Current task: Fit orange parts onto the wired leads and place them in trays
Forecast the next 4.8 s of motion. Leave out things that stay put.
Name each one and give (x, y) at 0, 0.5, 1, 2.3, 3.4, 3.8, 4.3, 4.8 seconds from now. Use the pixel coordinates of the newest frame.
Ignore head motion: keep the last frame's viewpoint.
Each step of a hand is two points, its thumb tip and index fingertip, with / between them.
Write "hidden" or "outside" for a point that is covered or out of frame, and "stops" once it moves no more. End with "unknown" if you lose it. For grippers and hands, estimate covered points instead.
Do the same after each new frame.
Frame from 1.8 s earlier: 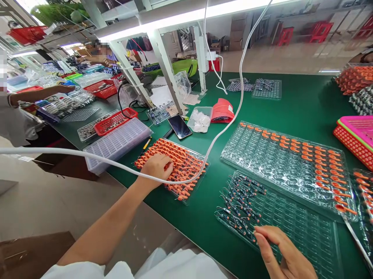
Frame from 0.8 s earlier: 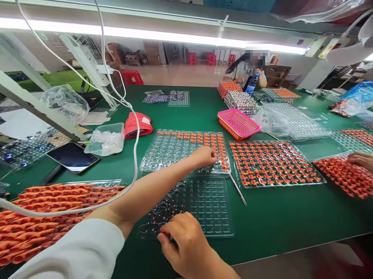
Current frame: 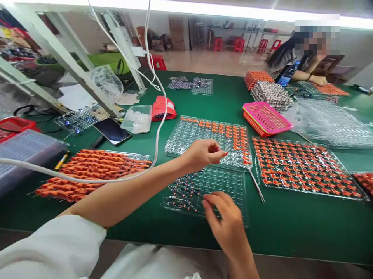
orange plastic shell: (225, 154) (185, 180) (187, 184) (179, 186) (179, 188) (179, 189) (182, 188) (185, 187)
dark wired lead: hidden hidden (200, 192) (189, 192) (194, 198) (195, 189) stops
left hand: (226, 154)/(218, 157) (186, 179)/(189, 175) (188, 185)/(188, 181) (189, 189)/(187, 194) (187, 194)/(187, 199) (184, 188)/(184, 194) (184, 183)/(197, 185) (190, 188)/(196, 183)
right hand: (208, 203)/(202, 200) (220, 203)/(218, 203) (203, 194)/(202, 197) (193, 199)/(188, 194) (200, 194)/(200, 198) (205, 193)/(205, 197) stops

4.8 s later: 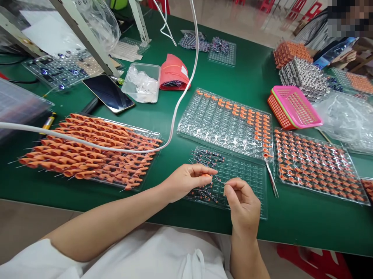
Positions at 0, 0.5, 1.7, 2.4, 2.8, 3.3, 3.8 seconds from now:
orange plastic shell: (206, 177) (209, 176) (212, 181) (214, 181) (215, 181) stops
left hand: (213, 180)/(217, 174) (214, 180)/(213, 173) (216, 187)/(217, 180) (212, 181)/(215, 178) (214, 184)/(217, 180) (214, 186)/(218, 183) (214, 187)/(219, 183)
right hand: (228, 186)/(226, 188) (226, 185)/(225, 189) (220, 188)/(218, 185) (220, 189)/(217, 183) (222, 189)/(222, 185) stops

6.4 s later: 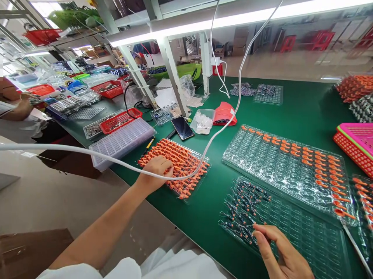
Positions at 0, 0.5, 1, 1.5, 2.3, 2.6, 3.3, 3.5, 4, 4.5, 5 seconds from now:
orange plastic shell: hidden hidden hidden hidden hidden hidden (259, 202) (249, 204) (246, 208) (246, 204) (245, 203)
left hand: (171, 166)/(172, 170) (171, 165)/(171, 168) (200, 169)/(203, 165) (321, 188)/(320, 186) (325, 186)/(314, 183) (331, 186)/(318, 182) (264, 206)/(263, 198) (250, 206)/(248, 201) (248, 205)/(246, 202) (249, 205)/(247, 201) (250, 208)/(247, 203)
right hand: (258, 237)/(255, 231) (260, 238)/(255, 232) (260, 240)/(253, 236) (255, 240)/(249, 236) (252, 235)/(247, 234) (253, 233)/(247, 230) (277, 240)/(270, 233) (273, 234)/(266, 230) (254, 222)/(252, 224) (265, 230)/(261, 229) (269, 230)/(268, 227)

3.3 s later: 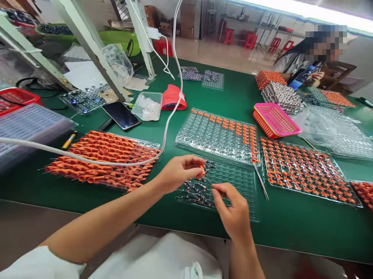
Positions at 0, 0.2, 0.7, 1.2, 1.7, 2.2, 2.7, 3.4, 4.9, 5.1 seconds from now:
orange plastic shell: (202, 169) (197, 174) (195, 177) (195, 174) (194, 174) (188, 177) (188, 182) (188, 181) (195, 179) (196, 179)
dark wired lead: hidden hidden (204, 179) (204, 179) (204, 178) (202, 186) (201, 185) (203, 188) (203, 183) (203, 184)
left hand: (205, 170)/(206, 165) (197, 175)/(196, 173) (196, 175)/(195, 173) (196, 174)/(196, 173) (197, 176)/(196, 174) (198, 184)/(198, 182) (199, 183)/(198, 188) (200, 185)/(195, 189) (200, 179)/(207, 174) (199, 180)/(207, 174)
right hand: (216, 192)/(211, 189) (214, 189)/(210, 188) (205, 187)/(203, 190) (209, 189)/(207, 189) (212, 188)/(210, 186) (207, 189)/(203, 188) (206, 190)/(202, 186) (210, 191)/(208, 190) (208, 189)/(205, 185) (209, 188)/(206, 185)

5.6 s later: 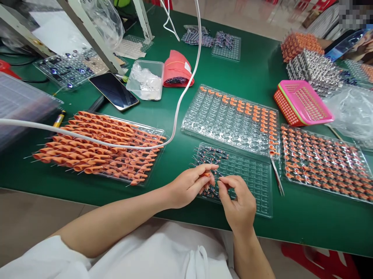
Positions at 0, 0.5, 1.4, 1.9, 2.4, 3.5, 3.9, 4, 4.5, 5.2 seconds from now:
orange plastic shell: (206, 175) (207, 176) (206, 175) (207, 176) (209, 181) (211, 181) (212, 181) (212, 181) (211, 178) (214, 181)
left hand: (210, 177)/(219, 169) (210, 178)/(219, 171) (210, 176)/(218, 168) (209, 179)/(218, 168) (209, 183)/(221, 169) (207, 186)/(225, 171) (213, 184)/(214, 179) (213, 185)/(214, 181) (214, 185)/(215, 177) (214, 185)/(215, 181)

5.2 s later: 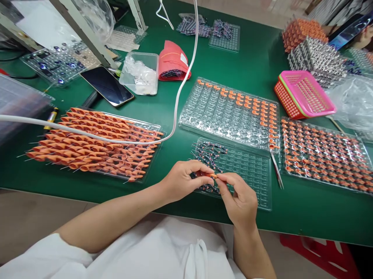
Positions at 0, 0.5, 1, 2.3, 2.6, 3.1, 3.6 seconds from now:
orange plastic shell: (212, 176) (212, 176) (216, 177) (219, 173) (221, 174) (216, 172) (211, 174)
dark wired lead: (216, 176) (217, 177) hidden hidden (213, 173) (210, 171) hidden
left hand: (212, 180)/(214, 176) (213, 180)/(214, 175) (212, 176)/(216, 172) (214, 186)/(220, 187) (209, 176)/(211, 176) (207, 173)/(209, 174) (204, 172)/(206, 176)
right hand: (219, 183)/(217, 179) (221, 183)/(219, 179) (224, 178)/(221, 179) (227, 177)/(224, 177) (229, 178)/(227, 177) (220, 180)/(221, 179) (213, 181)/(216, 182)

